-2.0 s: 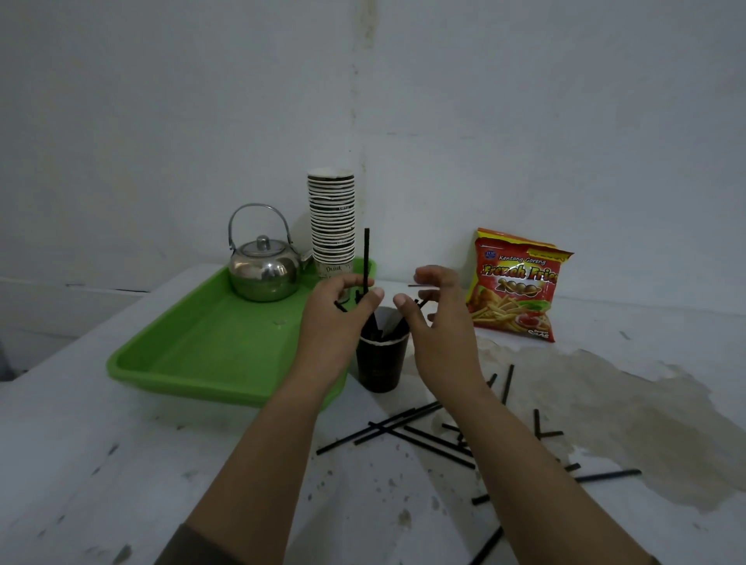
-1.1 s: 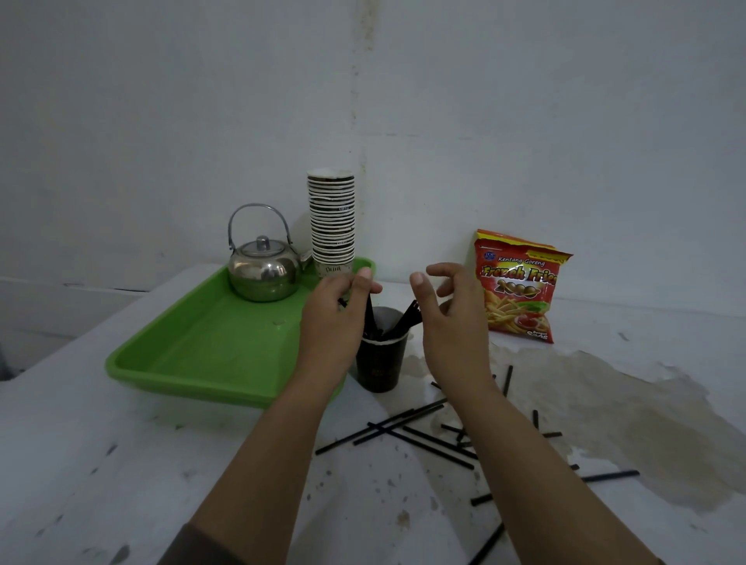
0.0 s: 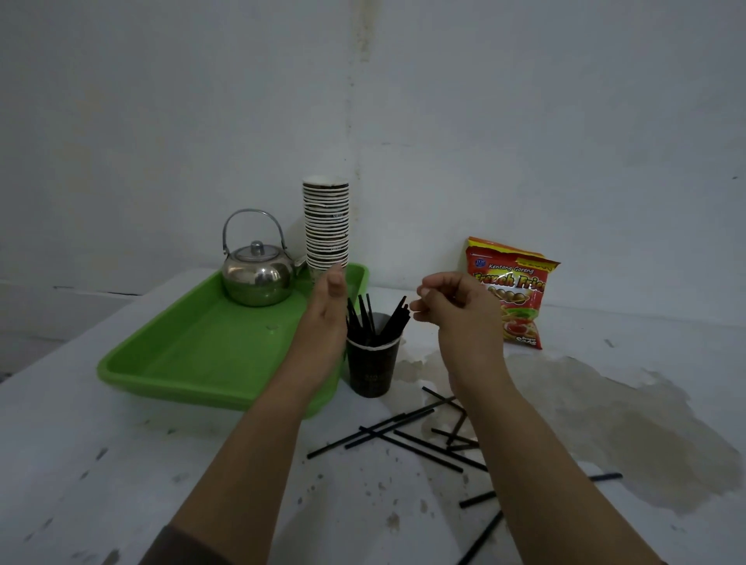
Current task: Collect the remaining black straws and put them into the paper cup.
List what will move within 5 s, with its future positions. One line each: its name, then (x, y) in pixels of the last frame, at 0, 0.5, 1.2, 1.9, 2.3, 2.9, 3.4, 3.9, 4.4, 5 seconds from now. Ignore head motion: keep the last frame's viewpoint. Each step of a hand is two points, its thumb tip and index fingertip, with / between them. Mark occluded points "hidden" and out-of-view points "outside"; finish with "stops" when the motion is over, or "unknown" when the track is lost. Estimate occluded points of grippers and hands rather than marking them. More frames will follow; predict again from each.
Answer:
bunch of black straws: (411, 448) (411, 448) (411, 448) (462, 470) (423, 449) (431, 456) (436, 459) (434, 462) (434, 440) (402, 371)
bunch of black straws: (594, 479) (594, 479) (594, 479) (557, 485) (563, 487) (546, 500) (540, 496) (540, 506) (526, 473) (562, 428)
left hand: (337, 272)/(350, 255) (342, 274)/(337, 259) (518, 514)/(505, 484) (486, 490)/(485, 489) (425, 434)/(435, 442) (432, 440)/(467, 424) (429, 448)/(463, 437) (412, 473)/(433, 469) (434, 437)/(457, 439) (424, 385)/(428, 351)
right hand: (427, 291)/(423, 284) (449, 339)/(443, 333) (561, 478)/(537, 454) (553, 470)/(538, 465) (575, 489)/(557, 464) (543, 486)/(530, 479) (533, 478)/(500, 471) (527, 478)/(506, 474) (522, 455)/(500, 446) (537, 392)/(520, 393)

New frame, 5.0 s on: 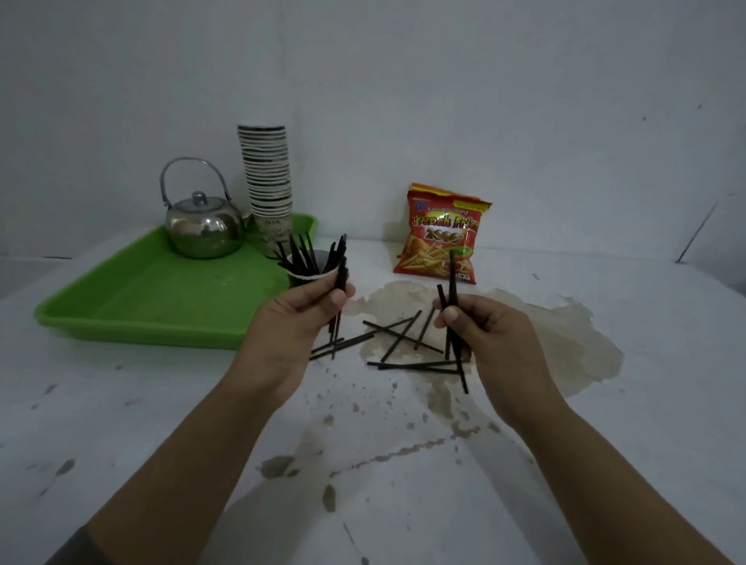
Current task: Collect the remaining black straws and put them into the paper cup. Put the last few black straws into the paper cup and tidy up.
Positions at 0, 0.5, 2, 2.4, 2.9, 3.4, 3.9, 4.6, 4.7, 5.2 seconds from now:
bunch of black straws: (339, 301) (248, 206) (302, 241) (317, 249) hidden hidden hidden hidden hidden hidden
bunch of black straws: (453, 320) (387, 218) (339, 235) (332, 250) hidden hidden hidden hidden hidden hidden
bunch of black straws: (420, 366) (420, 366) (420, 366) (420, 366) (420, 366) (420, 366) (402, 365) (400, 358) (401, 353) (409, 345)
left hand: (345, 299)/(350, 271) (263, 210)/(249, 191) (305, 234)/(272, 172) (302, 250)/(306, 211) (318, 285)/(298, 229) (345, 335)/(360, 320) (345, 342)/(345, 317) (338, 343)/(347, 337) (339, 345)/(350, 336) (347, 347)/(364, 324)
right hand: (447, 303)/(432, 305) (384, 206)/(377, 209) (336, 235)/(354, 183) (341, 238)/(337, 215) (364, 251)/(377, 214) (427, 345)/(415, 337) (410, 377)/(404, 368) (419, 372)/(413, 369) (417, 354)/(408, 356) (422, 351)/(407, 345)

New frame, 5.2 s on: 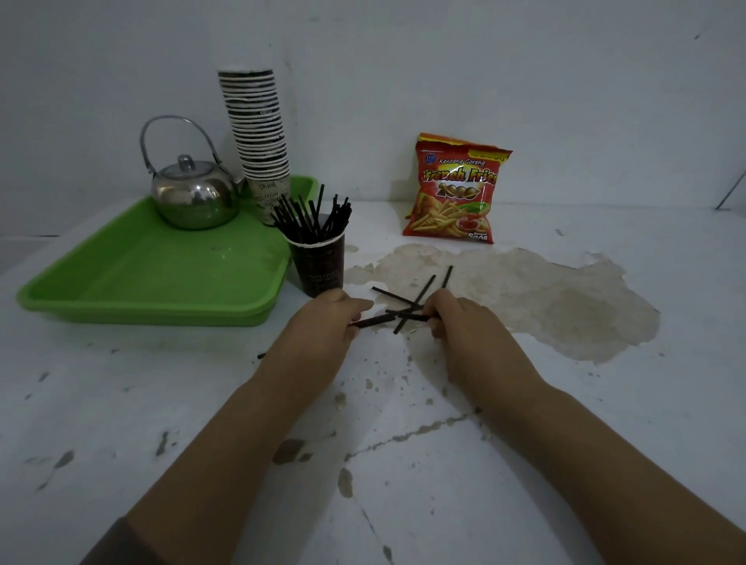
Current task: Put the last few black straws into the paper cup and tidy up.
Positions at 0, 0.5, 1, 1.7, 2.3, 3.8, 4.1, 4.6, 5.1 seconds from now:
bunch of black straws: (354, 324) (361, 331) (397, 298) (402, 292) (335, 173) (293, 134) (305, 166) (310, 202) hidden
bunch of black straws: (425, 317) (447, 279) (414, 291) (439, 291) (435, 222) (316, 162) (321, 171) (340, 206) hidden
left hand: (355, 318)/(372, 291) (355, 335)/(371, 276) (376, 323)/(388, 306) (387, 315)/(394, 310) (356, 231)/(327, 172) (306, 156)/(295, 64) (317, 186)/(319, 132) (295, 190)/(310, 161) (409, 279)/(431, 270)
right hand: (438, 319)/(421, 313) (458, 290)/(442, 283) (430, 302)/(414, 293) (449, 300)/(438, 289) (437, 227)/(436, 216) (315, 179)/(316, 135) (328, 180)/(319, 147) (350, 166)/(333, 153) (462, 272)/(446, 262)

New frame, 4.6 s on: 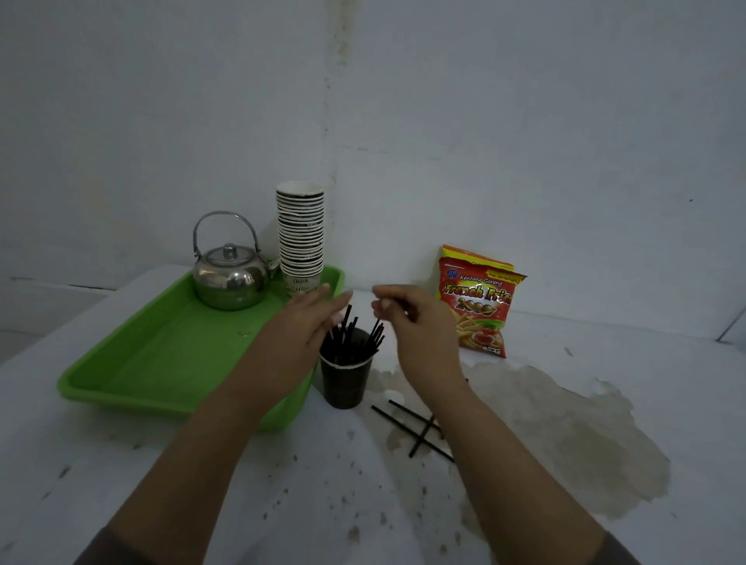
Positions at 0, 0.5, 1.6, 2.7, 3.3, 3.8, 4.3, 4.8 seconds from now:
pair of black straws: (413, 433) (413, 433) (423, 436) (408, 385) (411, 390) (368, 285) (312, 277) (332, 331)
pair of black straws: (460, 405) (460, 405) (491, 398) (432, 449) (453, 420) (453, 334) (373, 293) (359, 325)
left hand: (335, 314)/(350, 287) (433, 418)/(454, 408) (420, 434)/(428, 441) (399, 391)/(413, 379) (409, 392)/(416, 388) (374, 291)/(379, 275) (326, 282)/(253, 198) (332, 315)/(337, 304)
right hand: (388, 300)/(374, 287) (479, 398)/(464, 386) (483, 399)/(475, 390) (440, 458)/(418, 445) (454, 428)/(437, 422) (467, 315)/(464, 312) (383, 275)/(421, 227) (369, 316)/(365, 296)

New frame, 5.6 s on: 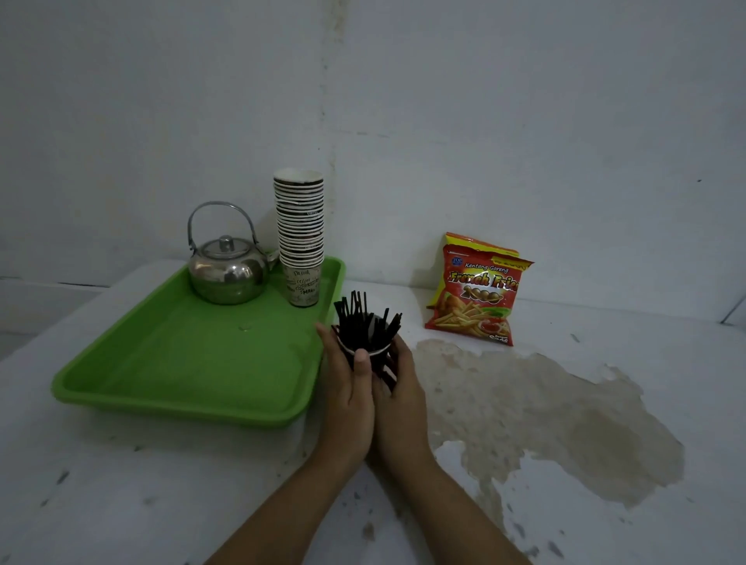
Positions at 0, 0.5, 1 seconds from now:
dark paper cup: (368, 359) (382, 323) (388, 292)
left hand: (363, 349)/(324, 317) (375, 338)/(371, 301) (378, 308)/(366, 274)
right hand: (368, 361)/(378, 323) (388, 340)/(392, 310) (388, 310)/(396, 280)

